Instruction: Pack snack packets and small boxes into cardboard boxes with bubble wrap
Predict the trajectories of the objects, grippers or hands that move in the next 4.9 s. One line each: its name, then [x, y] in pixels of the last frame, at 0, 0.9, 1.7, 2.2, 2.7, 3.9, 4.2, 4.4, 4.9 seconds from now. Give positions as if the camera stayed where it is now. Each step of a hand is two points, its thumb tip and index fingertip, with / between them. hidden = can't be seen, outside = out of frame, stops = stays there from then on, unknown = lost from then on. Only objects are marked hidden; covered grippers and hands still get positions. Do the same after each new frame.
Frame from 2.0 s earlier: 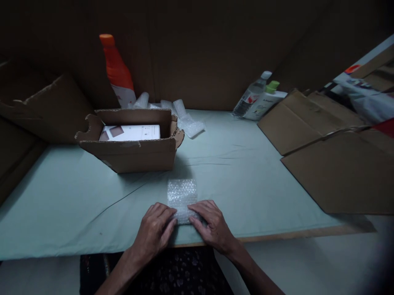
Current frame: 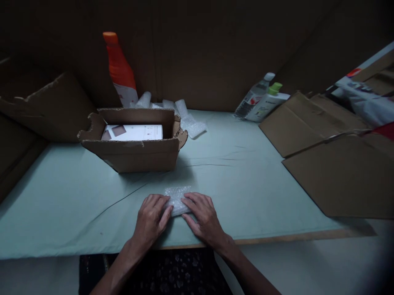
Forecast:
bubble wrap sheet: [178, 202] [165, 207] [167, 211] stops
left hand: [170, 206]/[172, 200] [167, 215]/[162, 198] [165, 219]/[159, 196] [168, 219]/[166, 201] [168, 219]/[168, 202] [165, 217]/[164, 210] stops
right hand: [185, 212]/[180, 201] [174, 215]/[172, 210] [175, 220]/[173, 211] [173, 223]/[168, 208] [175, 223]/[167, 208] [169, 223]/[166, 213] stops

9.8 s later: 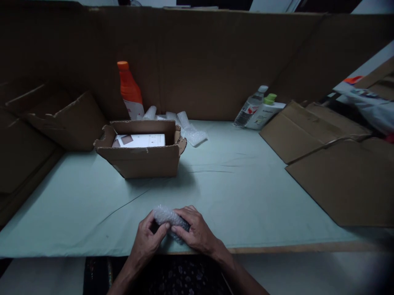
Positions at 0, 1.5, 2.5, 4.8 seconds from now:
bubble wrap sheet: [171, 219] [164, 143] [162, 144] hidden
left hand: [167, 222]/[167, 219] [166, 135]/[168, 134] [168, 141]/[164, 141] unknown
right hand: [172, 227]/[169, 216] [179, 140]/[175, 141] [177, 140]/[176, 143] outside/[382, 195]

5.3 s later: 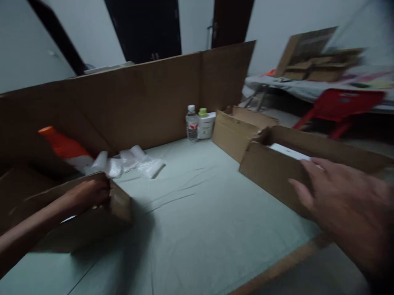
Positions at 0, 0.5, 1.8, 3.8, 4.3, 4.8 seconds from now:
cardboard box with white carton: [83, 220] [83, 220] [205, 155] [215, 143] stops
cardboard box with red snack packets: [18, 187] [18, 187] hidden outside outside [82, 198]
right hand: [297, 176]/[295, 162] [153, 221]/[145, 201] [224, 179]/[229, 162] [170, 208]/[169, 200] [120, 276]/[105, 244] [140, 195]/[129, 187]

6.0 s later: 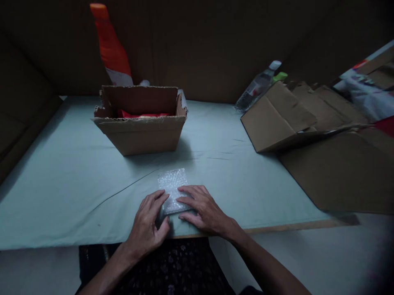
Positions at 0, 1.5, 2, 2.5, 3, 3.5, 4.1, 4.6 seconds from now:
bubble wrap sheet: [174, 191] [176, 202] [175, 202] [174, 210] [175, 199] [167, 206] [197, 129] [151, 130]
left hand: [164, 215]/[169, 195] [161, 214]/[168, 202] [163, 216]/[168, 205] [162, 224]/[170, 215] [164, 208]/[168, 198] [161, 205]/[153, 183] [126, 129]/[128, 110] [128, 139]/[135, 136]
right hand: [183, 211]/[178, 200] [179, 238]/[178, 222] [185, 233]/[180, 223] [190, 233]/[182, 225] [186, 215]/[182, 206] [178, 209]/[174, 201] [209, 135]/[206, 133] [165, 126]/[168, 132]

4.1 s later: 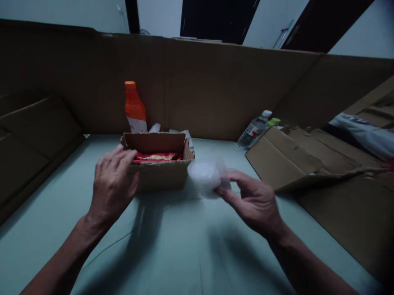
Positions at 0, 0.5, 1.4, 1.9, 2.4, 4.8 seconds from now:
cardboard box with red snack packets: [158, 164] [156, 164] [189, 167] [180, 197] [325, 252] hidden
bubble wrap sheet: [205, 178] [159, 170] [196, 169] [211, 212] [358, 265] hidden
left hand: [137, 172]/[142, 157] [138, 181]/[145, 178] [161, 186]/[156, 171] unknown
right hand: [217, 186]/[215, 184] [172, 167]/[175, 172] [218, 191]/[215, 182] [237, 254]/[242, 192] outside unknown

